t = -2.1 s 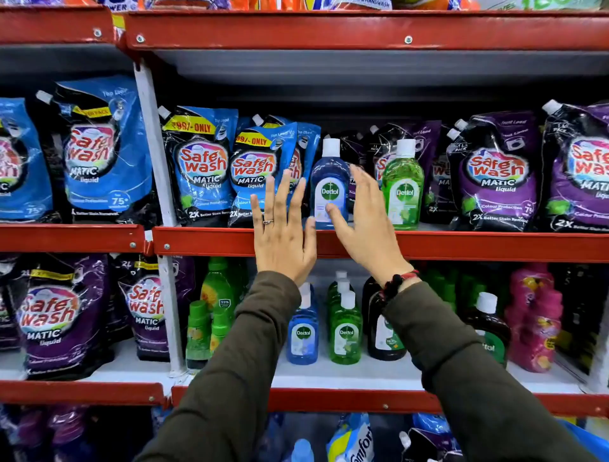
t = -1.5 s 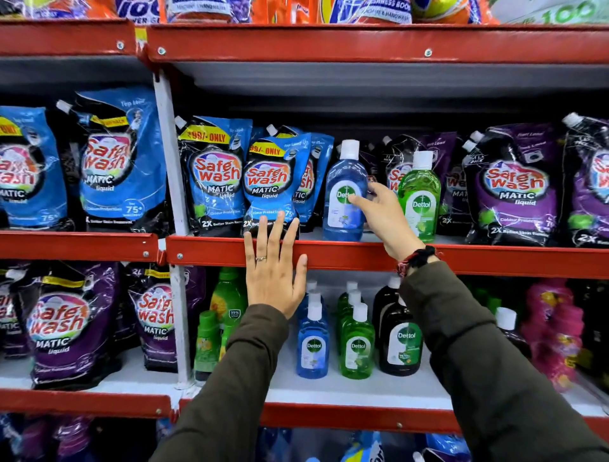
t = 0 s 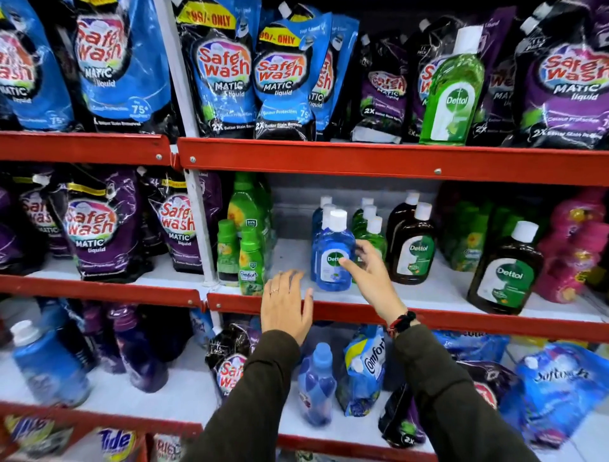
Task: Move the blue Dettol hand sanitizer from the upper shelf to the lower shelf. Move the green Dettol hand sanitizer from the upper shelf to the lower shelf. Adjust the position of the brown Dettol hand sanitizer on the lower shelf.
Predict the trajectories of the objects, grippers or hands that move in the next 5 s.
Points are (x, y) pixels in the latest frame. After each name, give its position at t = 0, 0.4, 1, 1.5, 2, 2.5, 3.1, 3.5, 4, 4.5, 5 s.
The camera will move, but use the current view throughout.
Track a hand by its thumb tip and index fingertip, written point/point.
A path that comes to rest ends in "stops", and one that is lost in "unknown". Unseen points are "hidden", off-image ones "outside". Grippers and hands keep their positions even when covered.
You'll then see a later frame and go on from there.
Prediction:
blue Dettol bottle: (333, 256) (325, 269) (326, 267) (337, 266) stops
green Dettol bottle: (453, 93) (453, 93) (453, 93) (453, 93) (453, 93) (451, 97) (456, 87) (430, 177) (393, 257) (375, 269) (375, 269)
left hand: (307, 291)/(300, 277) (310, 306)/(300, 300) (309, 306)/(298, 295) (344, 264)/(336, 233) (385, 174)/(371, 130) (383, 174)/(372, 131) (382, 179)/(372, 135) (373, 239)/(361, 201) (368, 313)/(360, 301) (368, 323)/(360, 304) (370, 322)/(359, 305)
right hand: (341, 261)/(345, 247) (335, 274)/(339, 260) (334, 270)/(340, 256) (381, 241)/(385, 221) (447, 121)/(477, 88) (456, 108)/(474, 87) (473, 90)/(475, 70) (445, 183)/(449, 162) (402, 265)/(409, 248) (385, 275)/(390, 260) (393, 267)/(408, 250)

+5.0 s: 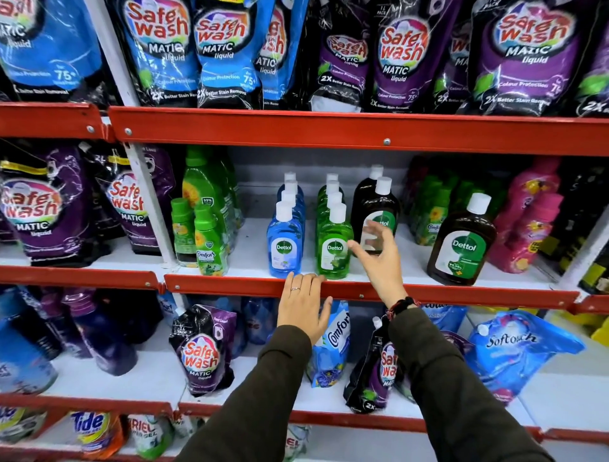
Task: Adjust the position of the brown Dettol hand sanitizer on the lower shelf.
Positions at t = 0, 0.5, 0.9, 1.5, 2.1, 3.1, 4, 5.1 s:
brown Dettol bottle: (462, 244) (467, 242) (464, 244) (389, 238) stops
left hand: (328, 297)/(319, 281) (328, 298)/(319, 282) (329, 298)/(319, 282) (328, 298)/(319, 282) (338, 286)/(332, 269) (383, 257)/(363, 240) (323, 248)/(320, 228) (274, 245)/(266, 230)
right hand: (350, 243)/(365, 225) (444, 229)/(501, 227) (455, 232)/(484, 233) (386, 239)/(401, 221) (384, 235)/(403, 226) (414, 234)/(398, 236) (355, 243)/(349, 232) (295, 245)/(299, 242)

